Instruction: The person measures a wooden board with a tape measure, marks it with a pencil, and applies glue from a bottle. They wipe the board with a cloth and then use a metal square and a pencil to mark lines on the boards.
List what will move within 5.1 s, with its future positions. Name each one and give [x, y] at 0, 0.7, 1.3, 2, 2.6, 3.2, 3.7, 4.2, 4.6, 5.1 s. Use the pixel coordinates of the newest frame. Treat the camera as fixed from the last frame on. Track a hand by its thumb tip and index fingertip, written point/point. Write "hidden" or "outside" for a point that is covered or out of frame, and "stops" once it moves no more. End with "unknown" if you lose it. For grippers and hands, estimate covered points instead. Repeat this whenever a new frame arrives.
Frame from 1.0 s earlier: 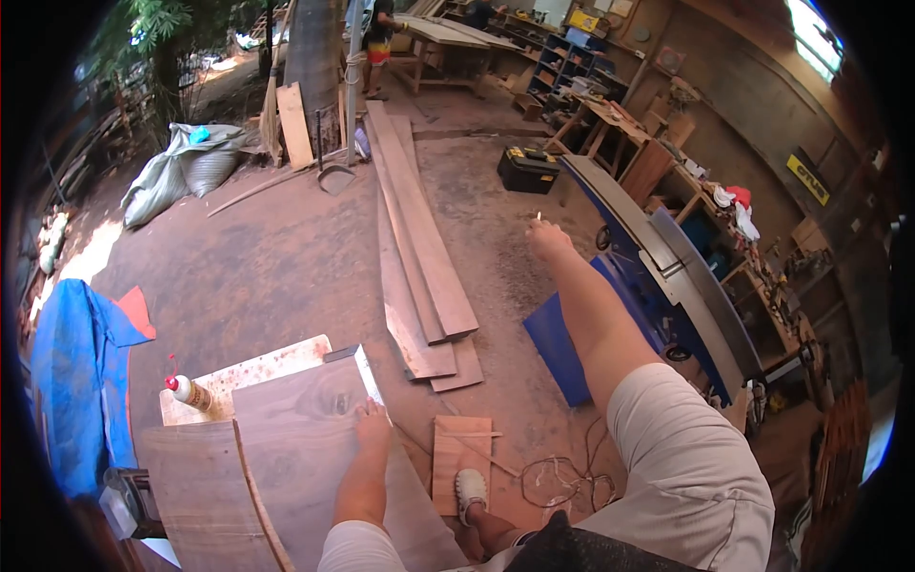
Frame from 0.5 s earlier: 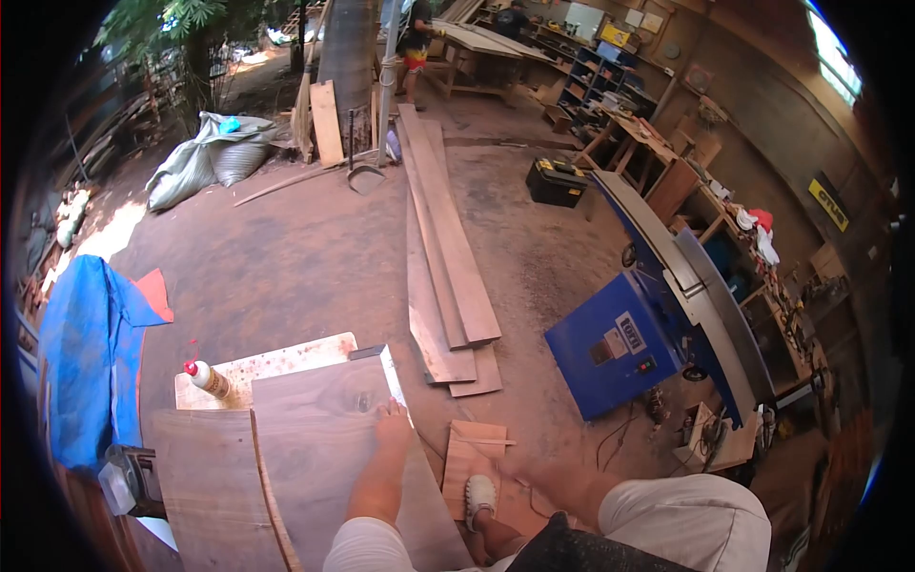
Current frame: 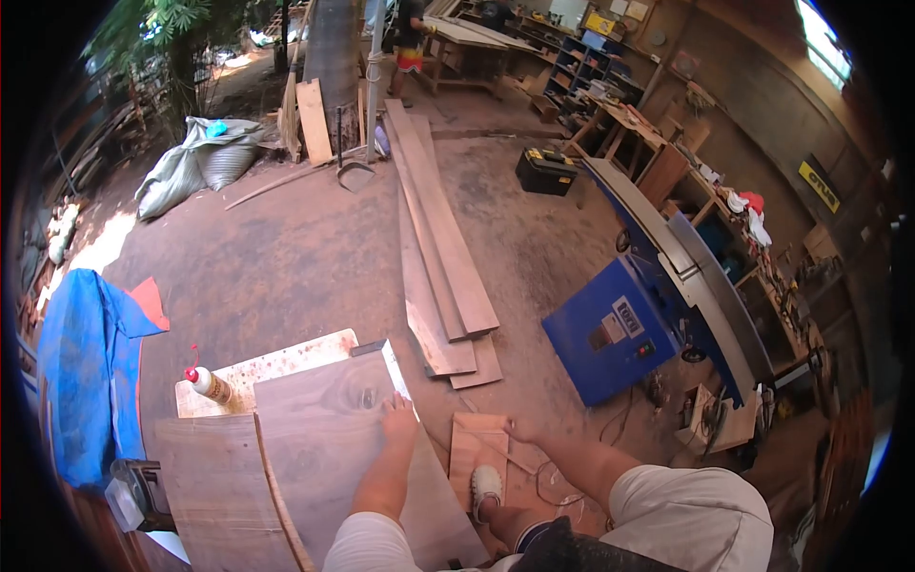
light-colored pencil: hidden [415, 393] [417, 393] [417, 396] [423, 384] [409, 355] [409, 357] [453, 401] [524, 463] [532, 453]
right hand: [500, 427]/[505, 425] [401, 388]/[404, 394] [402, 394]/[408, 397] [402, 396]/[409, 398] [412, 387]/[416, 383] [411, 355]/[407, 350] [409, 355]/[405, 354] [453, 404]/[447, 399] [522, 465]/[517, 461] [534, 457]/[529, 450]

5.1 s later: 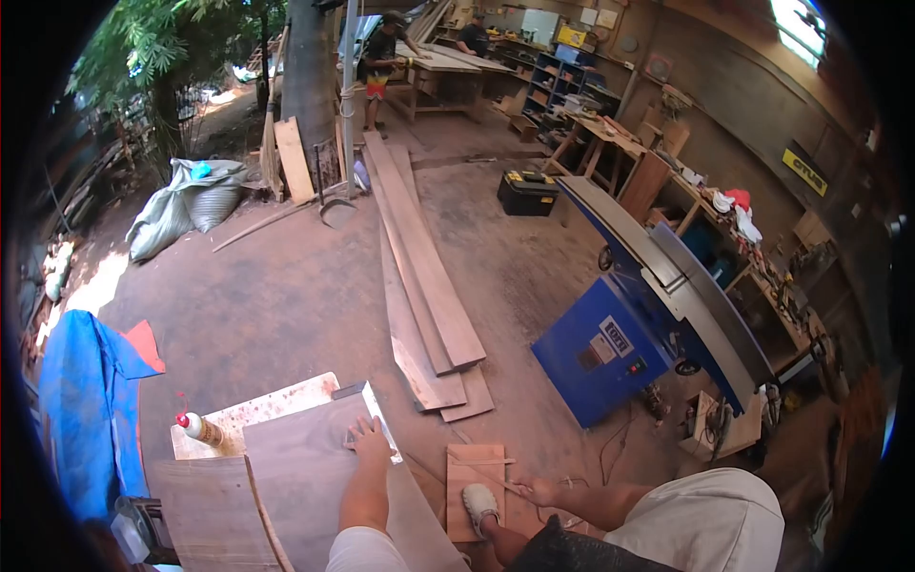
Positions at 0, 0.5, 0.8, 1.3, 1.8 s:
light-colored pencil: [518, 486] [526, 471] [531, 471] [500, 461] [406, 413]
right hand: [519, 490]/[515, 483] [524, 474]/[519, 471] [530, 474]/[525, 469] [488, 461]/[490, 463] [395, 408]/[393, 404]

